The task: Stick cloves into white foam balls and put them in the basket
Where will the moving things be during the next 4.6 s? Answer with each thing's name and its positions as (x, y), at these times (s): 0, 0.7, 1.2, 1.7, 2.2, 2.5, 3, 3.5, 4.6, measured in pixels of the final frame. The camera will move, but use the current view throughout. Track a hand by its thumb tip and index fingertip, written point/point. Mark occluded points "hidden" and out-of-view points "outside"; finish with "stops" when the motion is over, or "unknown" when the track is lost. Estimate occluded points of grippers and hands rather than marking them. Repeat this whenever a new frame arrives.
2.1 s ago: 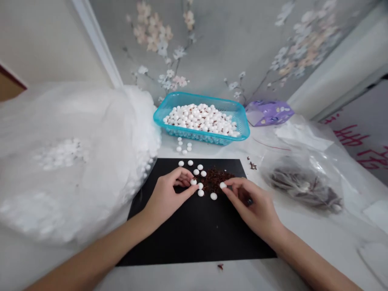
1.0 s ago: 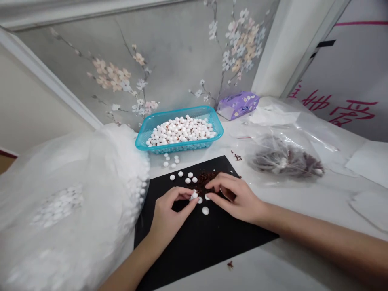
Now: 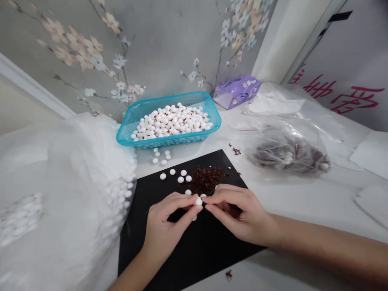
white foam ball: (195, 217) (195, 217) (195, 217) (195, 217) (195, 217) (195, 217) (195, 217) hidden (202, 209)
white foam ball: (199, 201) (198, 200) (203, 204) (195, 198) (176, 189) (175, 185) (176, 190) stops
left hand: (198, 206)/(200, 202) (197, 207)/(196, 197) (202, 209)/(202, 205) (195, 202)/(194, 189) (177, 191)/(174, 191) (177, 189)/(176, 182) (180, 208)/(184, 205) (197, 219)/(203, 216) (198, 211)/(204, 206)
right hand: (212, 206)/(202, 208) (212, 207)/(205, 201) (212, 213)/(206, 209) (218, 184)/(212, 179) (221, 177)/(215, 178) (219, 176)/(218, 179) (222, 178)/(217, 177) (220, 177)/(218, 177) (217, 183)/(212, 177)

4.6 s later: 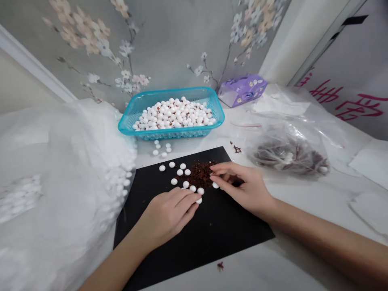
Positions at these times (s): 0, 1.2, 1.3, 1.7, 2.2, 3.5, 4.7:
white foam ball: (215, 185) (215, 185) (215, 185) (214, 180) (212, 175) (215, 176) (215, 176)
right hand: (214, 178)/(211, 172) (214, 181)/(210, 180) (213, 182)/(210, 181) (213, 177)/(212, 177) (215, 175)/(212, 176) (208, 197)/(202, 200) (216, 208)/(205, 208)

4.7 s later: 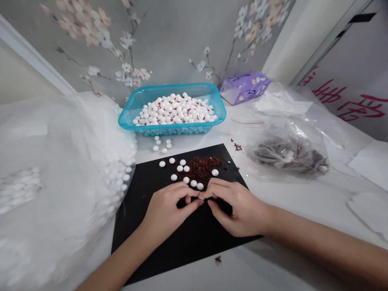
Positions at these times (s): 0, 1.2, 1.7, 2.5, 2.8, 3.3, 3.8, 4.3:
white foam ball: (215, 172) (215, 172) (210, 175) (215, 173) (210, 174) (189, 104) hidden hidden
white foam ball: (201, 197) (201, 196) (200, 198) (176, 173) (177, 174) (179, 182) (161, 175) (155, 160)
left hand: (198, 199)/(199, 200) (197, 199)/(199, 198) (196, 200)/(200, 198) (177, 178)/(170, 165) (178, 178)/(175, 168) (180, 185)/(181, 181) (161, 174)/(163, 170) (154, 159)/(156, 155)
right hand: (215, 203)/(203, 204) (224, 172)/(218, 166) (213, 178)/(212, 174) (214, 176)/(212, 171) (212, 176)/(207, 174) (190, 107)/(184, 100) (235, 198)/(227, 194) (229, 202)/(227, 203)

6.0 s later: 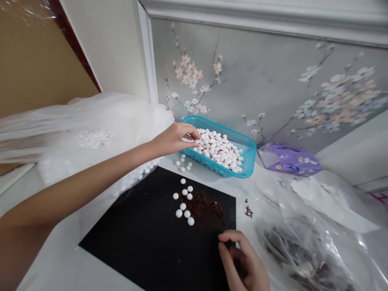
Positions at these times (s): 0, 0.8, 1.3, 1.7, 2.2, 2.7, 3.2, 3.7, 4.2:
white foam ball: (190, 188) (190, 188) (190, 188) (190, 188) (190, 188) (190, 188) (190, 190) (198, 181) (195, 172)
white foam ball: (176, 196) (176, 196) (176, 196) (176, 196) (182, 168) hidden hidden hidden hidden
left hand: (199, 144)/(200, 141) (185, 178)/(191, 181) (190, 140)/(202, 129) (178, 198)/(186, 187) (182, 173)/(189, 167) (191, 130)/(198, 122) (189, 191)/(192, 193) (199, 186)/(205, 183) (198, 177)/(199, 173)

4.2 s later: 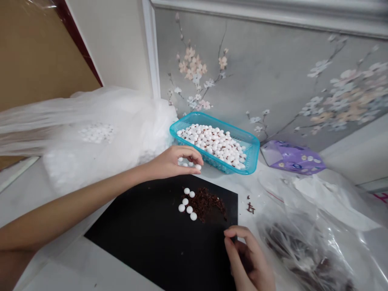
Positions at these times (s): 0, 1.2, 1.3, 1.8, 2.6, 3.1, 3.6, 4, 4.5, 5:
white foam ball: (187, 191) (188, 186) (191, 182) (191, 185) (194, 116) hidden hidden hidden hidden hidden
white foam ball: (192, 194) (192, 194) (192, 194) (192, 194) (192, 194) (191, 191) (193, 178) (191, 160) hidden hidden
left hand: (201, 172)/(202, 169) (186, 188)/(189, 188) (187, 186)/(188, 184) (190, 190)/(195, 186) (195, 119)/(199, 115) (191, 193)/(193, 193) (192, 178)/(200, 180) (194, 160)/(198, 159) (198, 165)/(207, 154) (182, 207)/(191, 206)

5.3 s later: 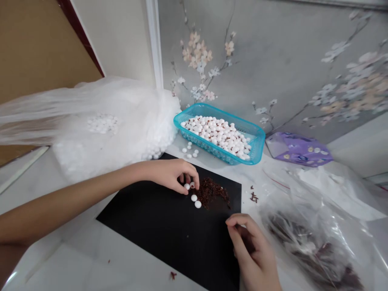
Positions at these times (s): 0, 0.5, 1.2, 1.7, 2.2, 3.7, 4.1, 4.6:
white foam ball: (187, 187) (173, 200) hidden hidden hidden hidden hidden hidden
left hand: (187, 192)/(198, 192) (193, 184)/(198, 184) (183, 197)/(189, 194) (200, 147)/(208, 145) (213, 135)/(215, 137) (208, 117)/(210, 108) (184, 158)/(190, 153) (184, 157)/(188, 152)
right hand: (231, 225)/(229, 226) (231, 225)/(228, 226) (232, 226)/(229, 227) (231, 226)/(228, 228) (231, 225)/(228, 228) (231, 223)/(227, 225) (212, 228)/(206, 203) (219, 231)/(209, 225)

